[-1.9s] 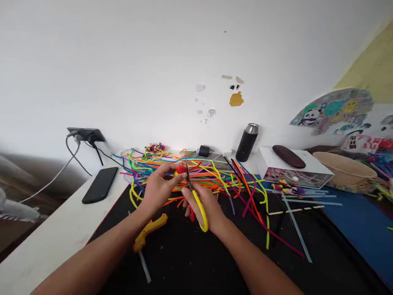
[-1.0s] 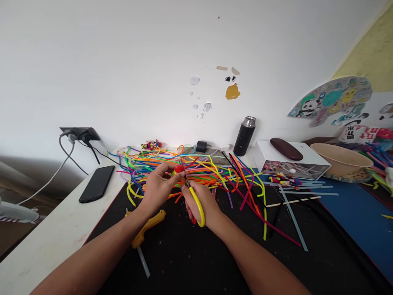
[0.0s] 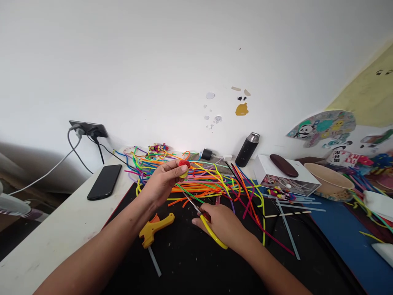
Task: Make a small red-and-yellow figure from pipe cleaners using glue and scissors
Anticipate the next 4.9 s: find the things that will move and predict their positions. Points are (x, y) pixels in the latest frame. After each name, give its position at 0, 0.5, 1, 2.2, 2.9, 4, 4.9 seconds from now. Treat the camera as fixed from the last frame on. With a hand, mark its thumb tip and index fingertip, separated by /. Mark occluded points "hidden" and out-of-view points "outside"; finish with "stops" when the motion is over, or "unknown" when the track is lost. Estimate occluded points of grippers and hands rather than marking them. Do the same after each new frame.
scissors with yellow and red handles: (204, 220) (208, 227) (206, 235) stops
red-and-yellow pipe cleaner figure: (184, 168) (190, 177) (194, 178) (202, 184) (202, 187) (206, 203) (209, 196)
left hand: (189, 167)/(188, 167) (192, 174)/(193, 177) (196, 177)/(197, 177) (202, 184)/(207, 183) (202, 191)/(206, 182) (201, 199)/(213, 203) (202, 194)/(204, 192)
right hand: (194, 221)/(202, 221) (207, 234)/(207, 224) (203, 198)/(198, 198) (205, 178)/(195, 184) (204, 186)/(201, 194) (207, 190)/(204, 203) (209, 184)/(211, 199)

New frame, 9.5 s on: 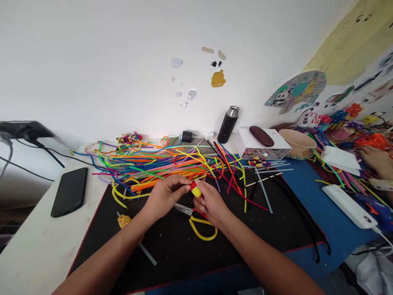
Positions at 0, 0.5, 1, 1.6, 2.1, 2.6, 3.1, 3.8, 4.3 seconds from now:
red-and-yellow pipe cleaner figure: (195, 189) (196, 189) (194, 190) (189, 194) (192, 195) (189, 189) (189, 188) (187, 186) (188, 185)
left hand: (190, 187)/(192, 188) (190, 188)/(192, 186) (188, 187)/(191, 187) (188, 196)/(191, 191) (192, 195)/(191, 192) (189, 190)/(188, 187) (190, 192)/(189, 186) (187, 189)/(188, 184) (187, 189)/(187, 185)
right hand: (196, 178)/(197, 190) (196, 178)/(196, 190) (194, 177)/(195, 189) (188, 183)/(193, 195) (191, 183)/(195, 195) (191, 181)/(191, 192) (190, 184)/(193, 194) (193, 181)/(192, 192) (192, 181)/(193, 192)

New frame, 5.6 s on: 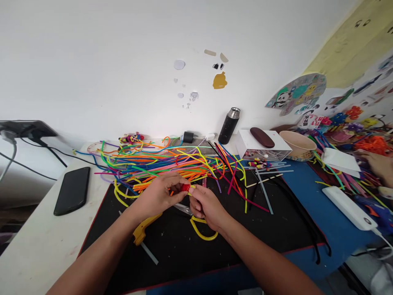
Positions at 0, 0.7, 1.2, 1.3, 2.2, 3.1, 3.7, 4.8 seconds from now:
right hand: (188, 188)/(193, 196) (187, 189)/(193, 197) (188, 189)/(191, 197) (188, 189)/(192, 197) (192, 182)/(191, 192) (192, 183)/(191, 192) (191, 183)/(193, 193) (196, 183)/(196, 194)

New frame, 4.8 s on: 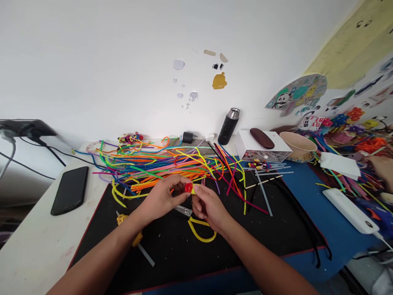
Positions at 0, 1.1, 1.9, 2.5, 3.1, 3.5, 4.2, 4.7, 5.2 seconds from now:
red-and-yellow pipe cleaner figure: (190, 188) (190, 185) (185, 182) (185, 187) (186, 191) (185, 186) (185, 188) (183, 183) (185, 184)
left hand: (189, 193)/(192, 187) (188, 191)/(191, 181) (185, 184)/(187, 180) (186, 189)/(190, 186) (187, 193)/(192, 190) (187, 190)/(190, 183) (190, 193)/(195, 185) (187, 188)/(189, 181) (189, 188)/(190, 180)
right hand: (194, 184)/(193, 195) (191, 181)/(194, 188) (196, 180)/(195, 185) (188, 192)/(189, 188) (193, 191)/(192, 193) (191, 190)/(192, 191) (192, 191)/(195, 194) (189, 189)/(193, 192) (191, 191)/(195, 194)

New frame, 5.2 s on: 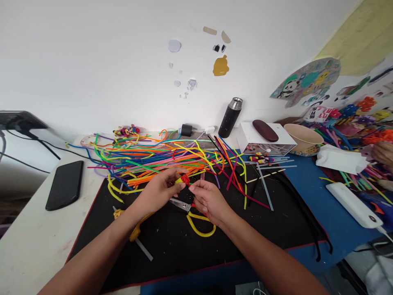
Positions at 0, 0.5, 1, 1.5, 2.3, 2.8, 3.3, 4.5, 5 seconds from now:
red-and-yellow pipe cleaner figure: (183, 179) (184, 183) (186, 185) (184, 187) (183, 181) (186, 184) (190, 185) stops
left hand: (187, 184)/(189, 175) (188, 187)/(188, 181) (186, 190)/(193, 182) (187, 191)/(188, 190) (188, 185)/(185, 180) (189, 186)/(187, 184) (189, 192)/(192, 184) (187, 187)/(190, 182) (188, 188)/(192, 184)
right hand: (189, 187)/(194, 189) (189, 187)/(193, 190) (190, 189)/(193, 192) (188, 189)/(192, 193) (195, 178)/(190, 190) (188, 184)/(187, 193) stops

